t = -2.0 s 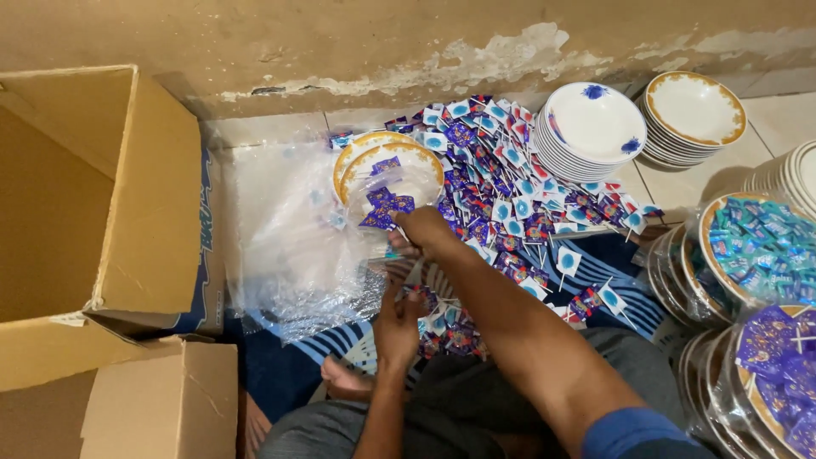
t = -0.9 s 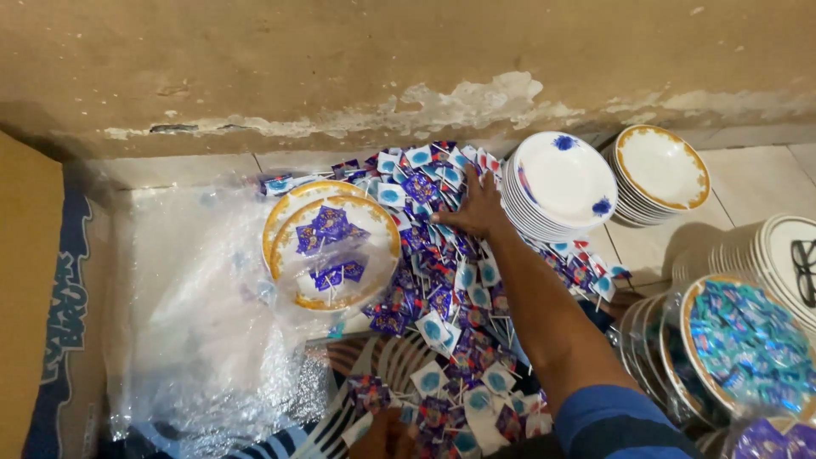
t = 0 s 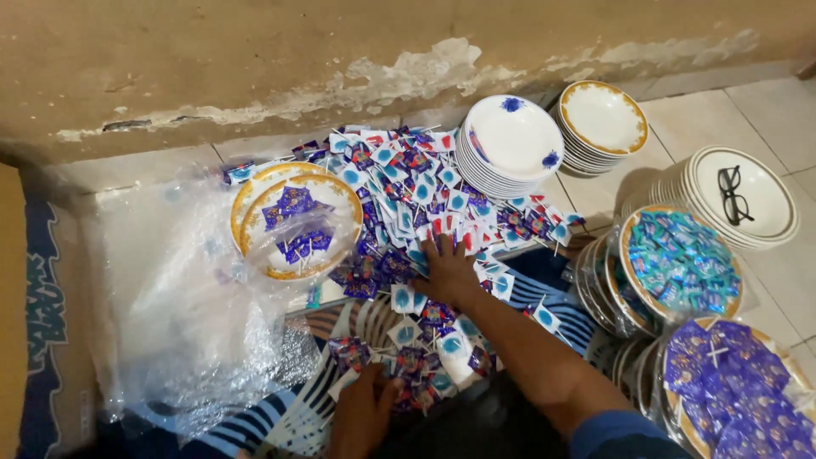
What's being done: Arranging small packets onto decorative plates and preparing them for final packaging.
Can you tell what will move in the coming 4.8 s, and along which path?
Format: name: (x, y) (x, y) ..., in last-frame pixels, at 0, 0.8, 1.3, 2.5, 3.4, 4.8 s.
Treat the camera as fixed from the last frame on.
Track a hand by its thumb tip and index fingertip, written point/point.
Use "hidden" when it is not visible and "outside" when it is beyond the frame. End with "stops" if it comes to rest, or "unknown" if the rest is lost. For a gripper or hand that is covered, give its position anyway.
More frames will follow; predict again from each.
bunch of purple lollipop packets: hidden (414, 350) (401, 384) (353, 364) (327, 360) (332, 356)
left hand: (395, 383)/(381, 372) (375, 375)/(372, 353) (378, 390)/(381, 372) (352, 369)/(351, 363) (335, 364)/(319, 355) (342, 363)/(326, 357)
right hand: (411, 287)/(423, 240) (434, 357)/(424, 299) (426, 381)/(407, 325) (412, 335)/(419, 320) (382, 370)/(384, 362) (402, 315)/(408, 310)

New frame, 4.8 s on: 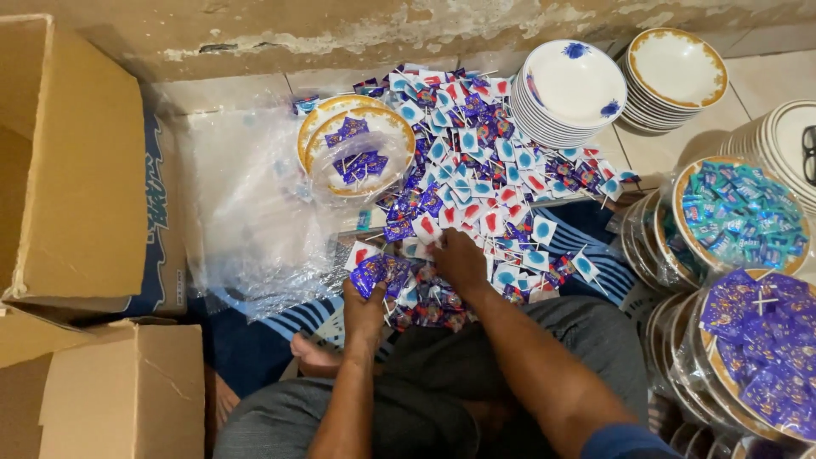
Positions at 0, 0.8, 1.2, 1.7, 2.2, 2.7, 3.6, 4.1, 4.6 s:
bunch of purple lollipop packets: (371, 274) (372, 268) (373, 263) (363, 252) (356, 170) (368, 163) stops
bunch of purple lollipop packets: hidden hidden hidden hidden hidden hidden (373, 273) (423, 298) (406, 283)
left hand: (380, 282)/(366, 276) (373, 275)/(358, 269) (372, 272)/(360, 268) (367, 269)/(350, 259) (372, 263)/(362, 259) (404, 308)/(396, 296) (378, 291)/(366, 277) (408, 310)/(413, 295) (405, 300)/(406, 293)
right hand: (437, 246)/(443, 243) (393, 296)/(395, 294) (388, 291)/(383, 296) (388, 275)/(379, 292) (374, 172)/(388, 173) (397, 207)/(391, 202) (455, 262)/(447, 256) (440, 298)/(435, 295) (483, 256)/(484, 235)

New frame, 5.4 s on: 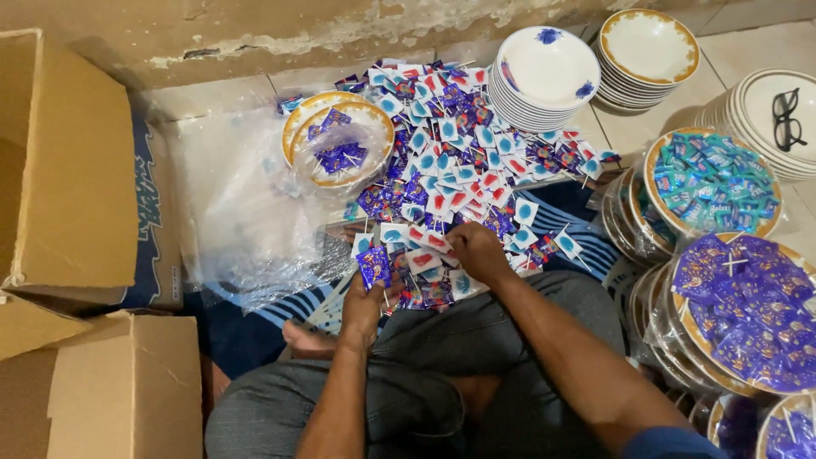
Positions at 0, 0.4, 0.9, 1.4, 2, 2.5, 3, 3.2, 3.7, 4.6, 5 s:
bunch of purple lollipop packets: (374, 266) (370, 266) (383, 274) (381, 265) (373, 264) (390, 260) (381, 270) (384, 265) (370, 267) (386, 267) (374, 265)
left hand: (379, 281)/(376, 270) (377, 279)/(373, 269) (385, 289)/(378, 273) (386, 281)/(378, 269) (379, 279)/(371, 267) (382, 275)/(376, 266) (388, 280)/(382, 270) (381, 276)/(375, 265) (381, 282)/(364, 270) (399, 289)/(386, 260) (380, 269)/(369, 258)
right hand: (451, 239)/(447, 237) (439, 254)/(441, 252) (403, 285)/(405, 281) (421, 264)/(417, 262) (419, 287)/(412, 273) (412, 262)/(415, 256) (421, 232)/(425, 225) (398, 266)/(406, 261) (420, 271)/(426, 255) (410, 244)/(407, 249) (402, 251)/(416, 245)

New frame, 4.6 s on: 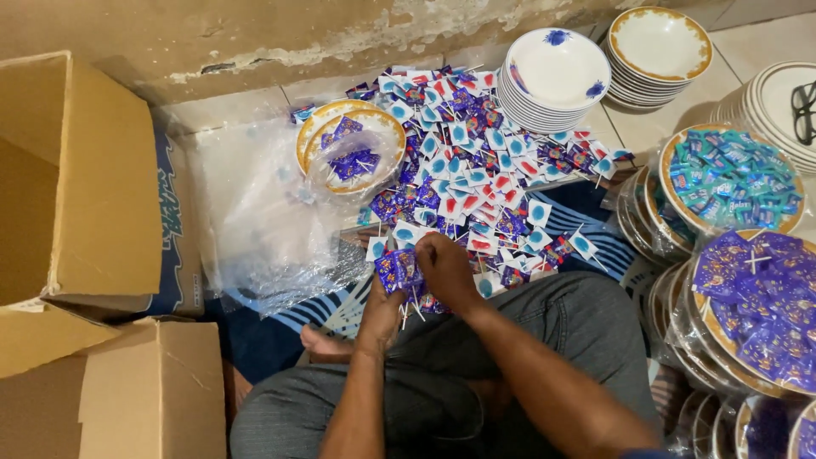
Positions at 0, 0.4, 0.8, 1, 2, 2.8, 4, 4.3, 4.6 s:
bunch of purple lollipop packets: (396, 270) (385, 269) (382, 266) (377, 256) (332, 150) (348, 147) stops
left hand: (410, 293)/(396, 264) (391, 273)/(380, 263) (380, 267)/(373, 267) (378, 261)/(371, 258) (323, 187)/(315, 186) (395, 276)/(387, 282) (383, 284)/(369, 280) (386, 282)/(381, 279) (385, 283)/(377, 275)
right hand: (419, 247)/(417, 252) (413, 254)/(426, 249) (394, 282)/(395, 294) (386, 273)/(388, 281) (349, 169)/(356, 171) (436, 266)/(415, 254) (478, 252)/(481, 251) (454, 260)/(456, 256) (430, 265)/(431, 264)

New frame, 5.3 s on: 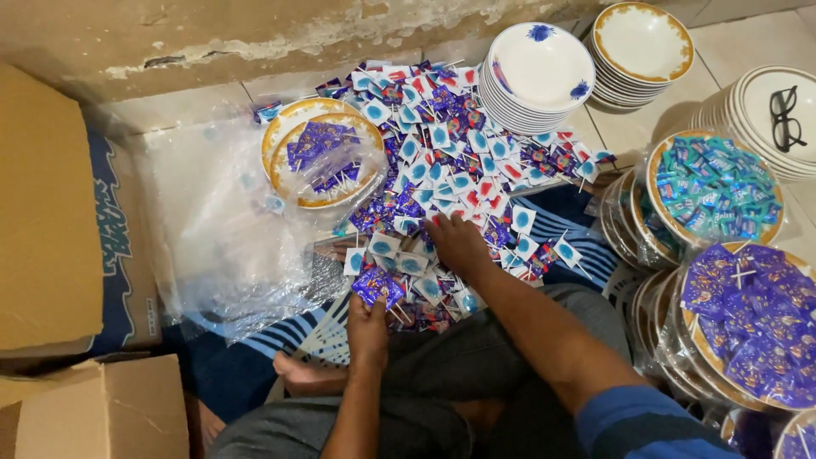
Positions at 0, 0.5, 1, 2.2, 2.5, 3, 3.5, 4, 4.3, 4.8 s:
bunch of purple lollipop packets: (377, 287) (374, 282) (386, 288) (374, 295) (378, 299) (377, 295) (388, 293) (385, 299) (392, 310) (387, 296)
left hand: (378, 296)/(369, 287) (377, 296)/(369, 287) (392, 306)/(380, 288) (375, 300)/(363, 294) (379, 303)/(367, 294) (380, 298)/(366, 290) (385, 295)/(370, 285) (392, 299)/(380, 290) (397, 314)/(393, 294) (376, 294)/(377, 288)
right hand: (442, 238)/(428, 222) (453, 252)/(450, 233) (407, 288)/(412, 271) (474, 247)/(474, 245) (467, 250)/(476, 225) (457, 242)/(458, 233) (412, 295)/(415, 290) (433, 289)/(423, 260) (395, 317)/(364, 276) (401, 293)/(401, 294)

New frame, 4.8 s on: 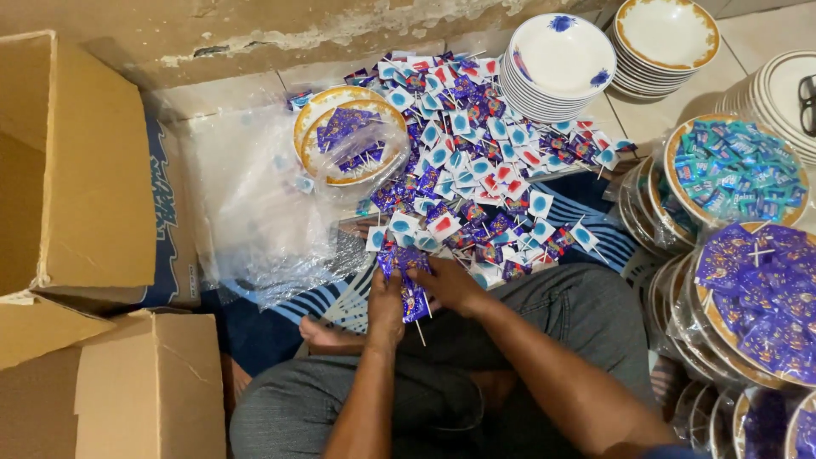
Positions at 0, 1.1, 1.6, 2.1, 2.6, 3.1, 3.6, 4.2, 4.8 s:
bunch of purple lollipop packets: (404, 274) (350, 182) (342, 142) stops
bunch of purple lollipop packets: hidden hidden hidden hidden (410, 298) (394, 265) (395, 260) (392, 261) (388, 256)
left hand: (394, 271)/(395, 265) (329, 188)/(322, 186) (334, 210)/(322, 206) (403, 285)/(393, 288) (410, 304)/(406, 297) (399, 284)/(400, 285) (396, 273)/(400, 271) (397, 280)/(398, 267) (394, 274)/(390, 270)
right hand: (417, 269)/(418, 272) (350, 174)/(361, 184) (398, 161)/(391, 165) (452, 251)/(435, 230) (413, 295)/(413, 291) (445, 246)/(430, 236) (422, 263)/(402, 252) (487, 224)/(487, 180) (489, 216)/(479, 208)

